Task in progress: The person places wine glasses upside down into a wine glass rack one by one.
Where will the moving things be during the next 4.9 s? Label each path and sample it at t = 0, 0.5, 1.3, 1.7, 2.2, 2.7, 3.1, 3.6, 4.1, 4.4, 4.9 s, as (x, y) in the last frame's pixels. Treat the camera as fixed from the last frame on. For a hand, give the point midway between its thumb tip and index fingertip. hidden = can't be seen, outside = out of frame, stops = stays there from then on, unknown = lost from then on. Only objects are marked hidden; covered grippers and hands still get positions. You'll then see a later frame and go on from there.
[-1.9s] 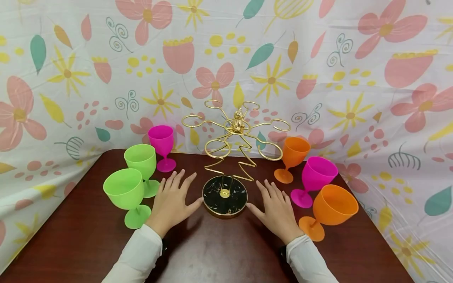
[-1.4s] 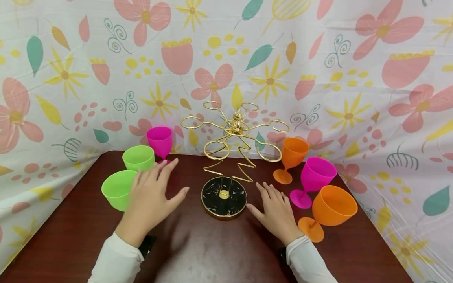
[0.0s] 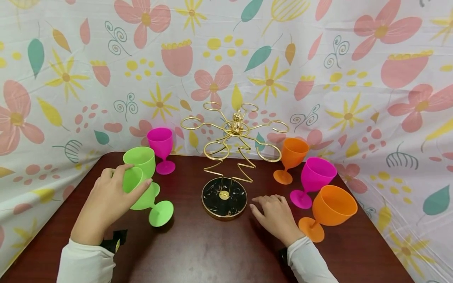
green plastic wine glass: (142, 195) (158, 191) (181, 195) (187, 195) (197, 197) (203, 201) (207, 202) (215, 205) (218, 213) (217, 215) (213, 213)
left hand: (146, 174) (153, 172) (171, 178) (177, 179) (189, 185) (198, 189) (206, 192) (211, 187) (229, 201) (231, 201) (226, 196)
right hand: (258, 204) (254, 210) (233, 218) (229, 207) (232, 195) (233, 189) (235, 185) (235, 184) (231, 188) stops

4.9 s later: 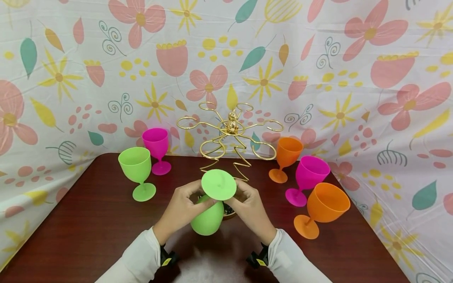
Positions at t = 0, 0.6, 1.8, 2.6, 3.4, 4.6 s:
green plastic wine glass: (210, 211) (192, 191) (195, 170) (210, 177) (213, 182) (210, 183)
left hand: (222, 195) (199, 172) (202, 150) (219, 156) (223, 160) (156, 149)
right hand: (227, 190) (235, 196) (255, 186) (251, 187) (251, 188) (252, 182)

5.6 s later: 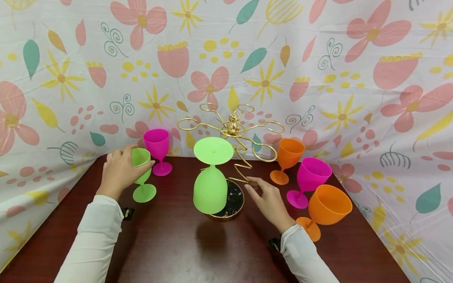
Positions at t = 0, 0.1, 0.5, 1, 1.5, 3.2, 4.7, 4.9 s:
green plastic wine glass: (142, 171) (141, 171) (144, 172) (145, 177) (151, 194) (190, 225) (214, 239) (215, 239)
left hand: (151, 154) (151, 154) (148, 153) (144, 159) (149, 173) (192, 208) (220, 225) (222, 223)
right hand: (252, 184) (253, 184) (254, 187) (255, 194) (254, 196) (252, 204) (242, 230) (243, 229)

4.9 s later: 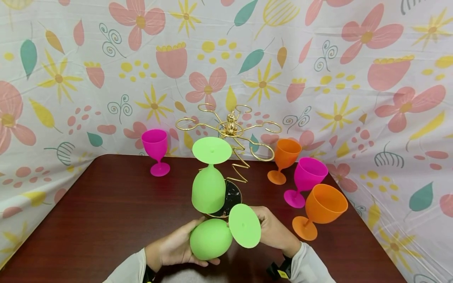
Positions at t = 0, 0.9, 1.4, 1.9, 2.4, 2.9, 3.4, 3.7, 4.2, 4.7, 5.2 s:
green plastic wine glass: (214, 237) (228, 239) (231, 233) (239, 220) (244, 201) (240, 184) (243, 179) (242, 176) (249, 178) (251, 181) (254, 183)
left hand: (220, 223) (202, 207) (179, 151) (190, 123) (201, 122) stops
right hand: (241, 227) (245, 223) (246, 213) (253, 201) (254, 176) (247, 163) (250, 153) (252, 152) (259, 155) (264, 159) (265, 160)

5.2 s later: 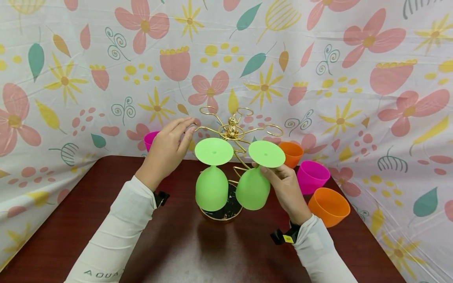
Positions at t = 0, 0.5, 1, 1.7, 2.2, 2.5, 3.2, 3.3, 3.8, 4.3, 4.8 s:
left hand: (202, 126) (203, 126) (203, 121) (226, 99) (242, 114) (242, 121) (243, 122) (243, 121) (244, 121) (241, 119) (243, 115)
right hand: (266, 162) (276, 165) (283, 167) (297, 139) (289, 123) (279, 124) (275, 127) (276, 128) (277, 135) (280, 129) (275, 131)

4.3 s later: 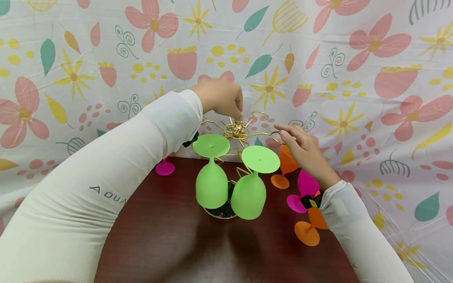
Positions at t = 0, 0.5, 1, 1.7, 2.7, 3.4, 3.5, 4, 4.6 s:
gold wire glass rack with black base: (234, 156) (234, 156) (234, 156) (234, 142) (236, 139) (237, 140) (237, 141) (235, 156) (234, 156)
right hand: (284, 130) (279, 131) (278, 135) (276, 144) (283, 117) (274, 124) (274, 124) (279, 132) (280, 138)

